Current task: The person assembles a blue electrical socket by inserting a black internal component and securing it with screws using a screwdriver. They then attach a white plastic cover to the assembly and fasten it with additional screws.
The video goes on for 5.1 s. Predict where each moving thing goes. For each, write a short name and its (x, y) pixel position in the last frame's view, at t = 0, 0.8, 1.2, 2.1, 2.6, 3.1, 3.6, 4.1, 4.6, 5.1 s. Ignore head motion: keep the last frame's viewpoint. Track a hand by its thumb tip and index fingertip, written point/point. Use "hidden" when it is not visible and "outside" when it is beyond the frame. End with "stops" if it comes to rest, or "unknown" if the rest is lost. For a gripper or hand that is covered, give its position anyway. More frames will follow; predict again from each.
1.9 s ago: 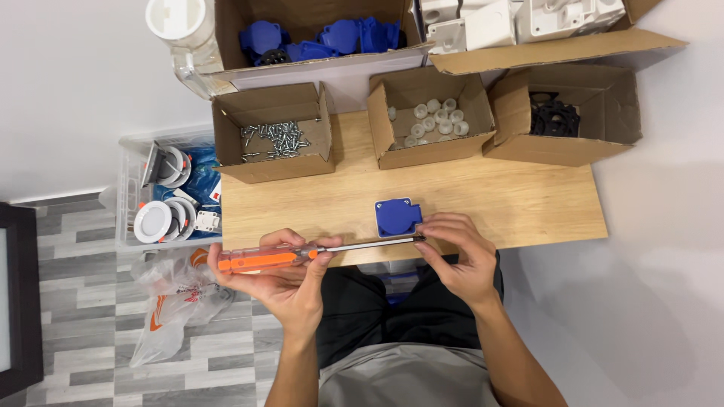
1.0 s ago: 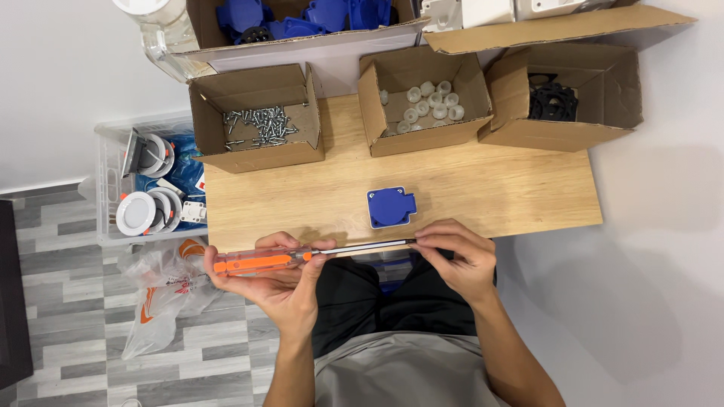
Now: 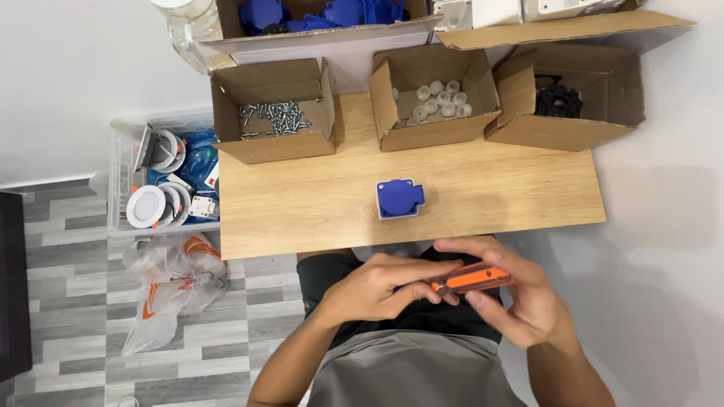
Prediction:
orange-handled screwdriver: (464, 280) (528, 179) (503, 173) (479, 166) (481, 174) (485, 167) (462, 161) (474, 154) (472, 155) (480, 171)
small silver screw: (416, 245) (409, 216) (405, 205) (402, 205) (405, 208) (408, 210) (408, 211) (413, 212) (415, 218) (418, 224)
left hand: (434, 290)/(457, 268) (425, 222)/(422, 182) (426, 213)/(423, 180) stops
right hand: (477, 293)/(485, 257) (529, 190)/(593, 130) (496, 190)/(551, 123) (445, 183)/(490, 104) (424, 197)/(484, 121) (448, 178)/(476, 102) (455, 178)/(447, 99) (429, 158)/(453, 104) (454, 183)/(450, 105) (404, 181)/(465, 119)

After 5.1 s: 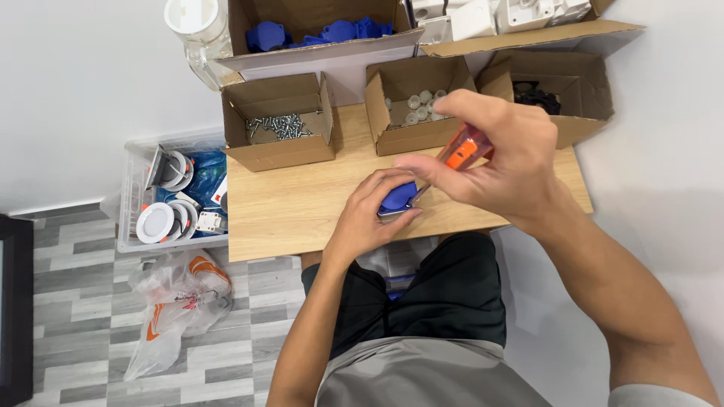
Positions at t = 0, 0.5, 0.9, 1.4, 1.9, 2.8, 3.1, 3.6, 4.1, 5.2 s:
orange-handled screwdriver: (459, 154) (451, 157) (449, 160) (446, 173) (445, 157) (430, 145) (442, 163) (427, 153) (458, 157) (335, 95)
left hand: (420, 211)/(415, 179) (420, 215)/(414, 180) (418, 217)/(414, 183) (415, 218)/(409, 180) (415, 221)/(408, 184) (418, 220)/(408, 182) (416, 217)/(408, 180) (412, 215)/(403, 177) (413, 214)/(404, 177) (418, 218)/(399, 170)
right hand: (395, 168)/(442, 109) (436, 190)/(422, 124) (387, 180)/(433, 111) (435, 198)/(406, 136) (381, 171)/(432, 115) (382, 160)/(416, 112) (451, 171)/(392, 146) (415, 186)/(407, 116) (458, 183)/(442, 112) (324, 105)/(324, 77)

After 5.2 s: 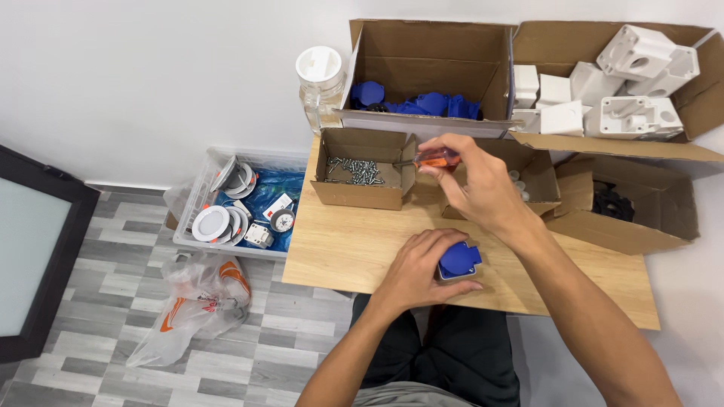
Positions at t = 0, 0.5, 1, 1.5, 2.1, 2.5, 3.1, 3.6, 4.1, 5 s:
orange-handled screwdriver: (433, 161) (566, 238) (566, 339) (560, 355) (559, 363) (544, 349) (549, 345) (619, 335) (566, 291) (522, 273)
small silver screw: (395, 165) (403, 188) (414, 286) (415, 306) (414, 312) (413, 317) (441, 347) (474, 332) (467, 304) (466, 305)
left hand: (480, 288)/(469, 237) (425, 259)/(416, 238) (425, 308)/(419, 282) (415, 310)/(418, 304) (415, 316)/(415, 310) (411, 320)/(413, 315) (440, 352)/(440, 345) (444, 309)/(437, 285) (459, 284)/(447, 247) (456, 286)/(446, 248)
right hand: (420, 167)/(429, 144) (566, 242)/(629, 240) (579, 353)/(618, 348) (570, 370)/(607, 360) (569, 378)/(612, 373) (567, 367)/(587, 350) (589, 363)/(608, 333) (614, 345)/(699, 316) (555, 295)/(617, 264) (495, 281)/(532, 235)

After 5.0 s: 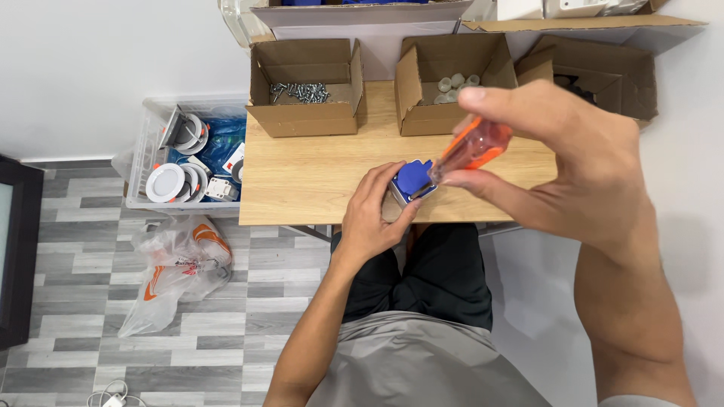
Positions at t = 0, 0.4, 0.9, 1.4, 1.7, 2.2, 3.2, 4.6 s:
orange-handled screwdriver: (466, 153) (467, 165) (472, 169) (468, 157) (466, 161) (467, 160) (465, 154) (465, 152)
right hand: (441, 170)/(471, 101) (398, 182)/(447, 115) (471, 190)/(452, 130) (393, 167)/(454, 100) (471, 182)/(443, 117) (398, 162)/(443, 103) (410, 154)/(449, 97) (414, 165)/(446, 108)

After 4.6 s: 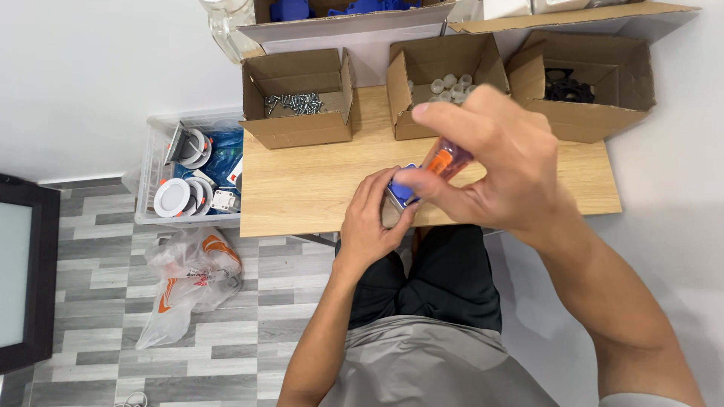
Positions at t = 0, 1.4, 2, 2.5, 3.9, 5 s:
orange-handled screwdriver: (443, 161) (436, 172) (438, 167) (421, 175) (423, 149) (562, 168)
right hand: (394, 175)/(421, 117) (448, 192)/(396, 133) (376, 174)/(407, 113) (441, 183)/(397, 145) (394, 180)/(406, 109) (559, 153)/(543, 148)

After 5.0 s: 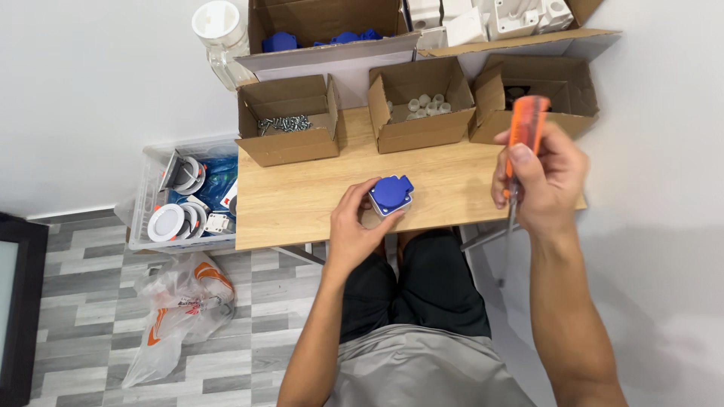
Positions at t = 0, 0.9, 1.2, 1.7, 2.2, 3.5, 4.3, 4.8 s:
orange-handled screwdriver: (520, 158) (486, 181) (484, 182) (480, 182) (478, 185) (480, 183) (474, 179) (458, 182)
blue and white socket assembly: (390, 196) (373, 218) (370, 212) (375, 201) (380, 196) (132, 114) (236, 204) hidden
left hand: (400, 213)/(381, 180) (349, 197)/(389, 186) (367, 213)/(365, 174) (397, 220)/(369, 161) (394, 211)/(381, 188) (93, 110)/(152, 92) (185, 207)/(199, 201) (159, 40)/(162, 31)
right hand: (515, 144)/(503, 143) (479, 154)/(468, 159) (476, 156)/(466, 160) (472, 160)/(462, 164) (469, 163)/(460, 166) (471, 165)/(462, 168) (466, 161)/(458, 165) (451, 172)/(444, 174)

